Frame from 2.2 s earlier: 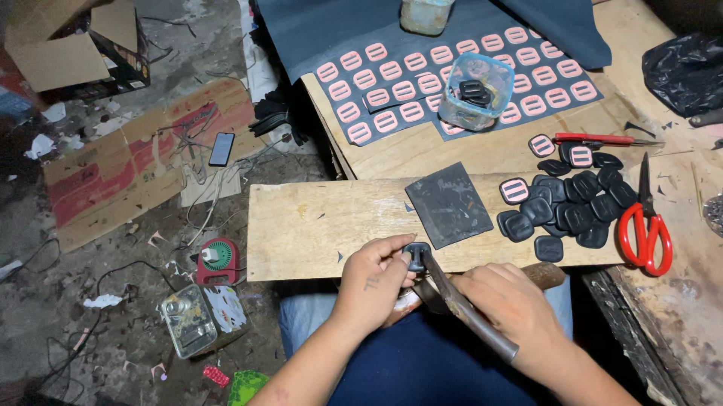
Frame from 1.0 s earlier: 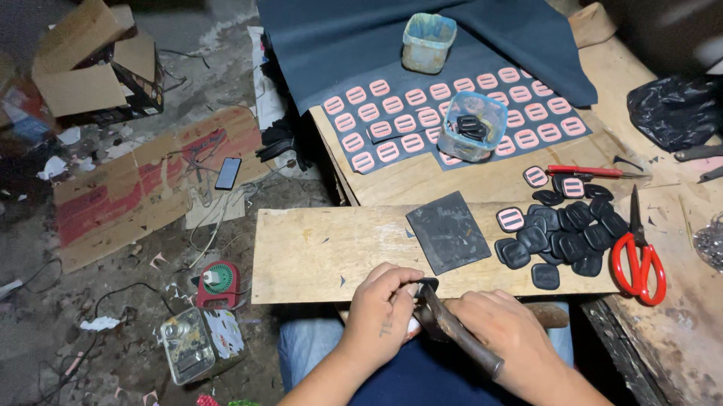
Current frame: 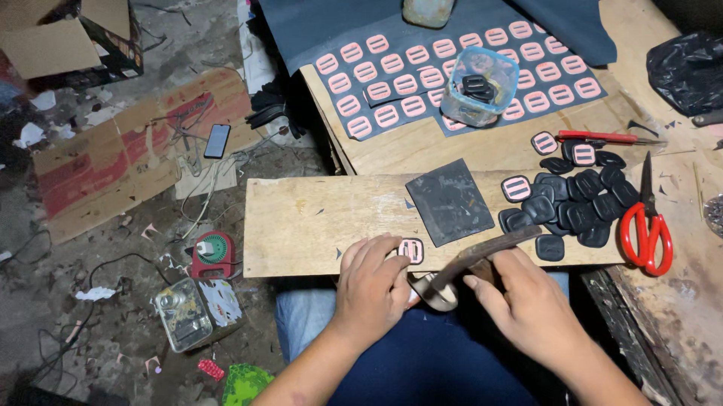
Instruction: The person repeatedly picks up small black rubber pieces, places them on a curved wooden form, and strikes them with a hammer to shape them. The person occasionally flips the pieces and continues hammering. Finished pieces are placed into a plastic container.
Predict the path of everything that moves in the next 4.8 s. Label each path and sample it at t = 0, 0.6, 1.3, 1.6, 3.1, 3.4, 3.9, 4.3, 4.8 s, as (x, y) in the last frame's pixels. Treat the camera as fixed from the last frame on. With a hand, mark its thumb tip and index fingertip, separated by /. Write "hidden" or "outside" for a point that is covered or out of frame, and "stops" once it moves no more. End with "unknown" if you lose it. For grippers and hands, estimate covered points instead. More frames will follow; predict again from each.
hammer with wooden handle: (472, 256) (445, 246) (475, 249) (488, 272) (476, 262) (438, 260) (428, 262) (434, 252) (509, 245)
left hand: (403, 278)/(407, 261) (409, 272)/(409, 262) (409, 267)/(408, 252) (390, 239)/(392, 232) (405, 278)/(410, 265) (407, 280)/(409, 268) (405, 279)/(407, 268) (406, 279)/(410, 266) (410, 270)/(407, 259)
right hand: (474, 286)/(478, 264) (434, 263)/(430, 232) (469, 272)/(460, 243) (473, 291)/(483, 269) (465, 282)/(461, 259) (434, 277)/(425, 248) (424, 275)/(415, 238) (423, 268)/(415, 244) (505, 270)/(513, 241)

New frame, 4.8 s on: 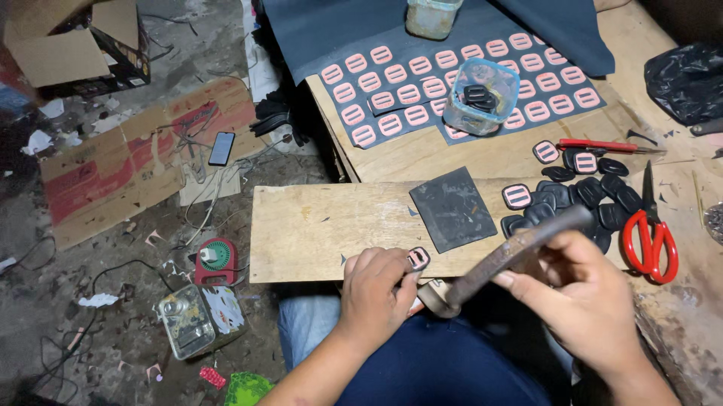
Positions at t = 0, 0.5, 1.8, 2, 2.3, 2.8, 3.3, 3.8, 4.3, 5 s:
hammer with wooden handle: (511, 251) (482, 281) (465, 302) (457, 315) (459, 322) (490, 248) (444, 254) (434, 250) (440, 253) (460, 243)
black and pink slotted rubber piece: (418, 258) (413, 269) (422, 273) (429, 273) (422, 267) (411, 247) (408, 246) (407, 243) (413, 246) (413, 247)
left hand: (413, 276)/(411, 265) (414, 277)/(419, 265) (411, 278)/(415, 273) (419, 280)/(425, 274) (406, 272)/(412, 260) (402, 276)/(404, 264) (410, 266)/(407, 254) (410, 268)/(407, 253) (409, 270)/(409, 260) (419, 270)/(406, 259)
right hand: (508, 277)/(516, 248) (458, 297)/(454, 281) (445, 309)/(443, 287) (442, 312)/(439, 282) (449, 328)/(448, 306) (468, 273)/(468, 251) (445, 277)/(433, 245) (437, 272)/(424, 242) (453, 283)/(436, 253) (464, 262)/(459, 222)

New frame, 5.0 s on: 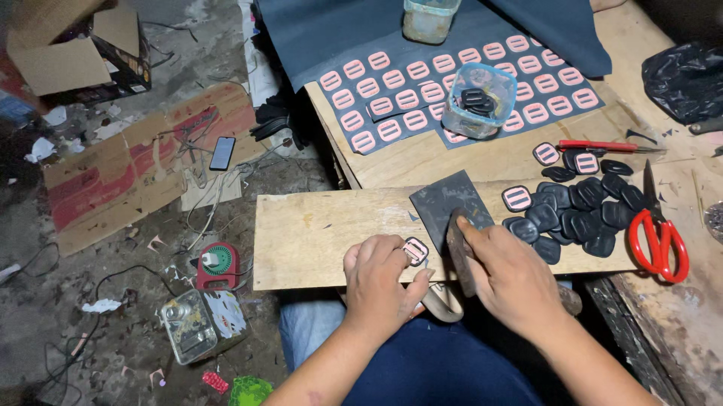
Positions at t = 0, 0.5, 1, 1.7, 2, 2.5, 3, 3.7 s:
hammer with wooden handle: (461, 250) (462, 247) (496, 242) stops
black and pink slotted rubber piece: (415, 250) (399, 239) (470, 140) hidden hidden hidden hidden hidden
black and pink rubber piece: (516, 198) (516, 198) (515, 195) (513, 191) (447, 241) (431, 267) (429, 261) (430, 270)
left hand: (421, 274)/(408, 263) (387, 236)/(391, 238) (413, 240)/(410, 228) (414, 251)/(409, 232) (423, 252)/(432, 246) (421, 269)/(423, 258) (420, 268)/(419, 250) (418, 274)/(425, 255)
right hand: (466, 265)/(460, 226) (443, 247)/(442, 218) (483, 143)/(475, 134) (499, 196)/(509, 178) (468, 250)/(468, 237) (446, 274)/(442, 256) (443, 272)/(441, 253) (450, 270)/(440, 264)

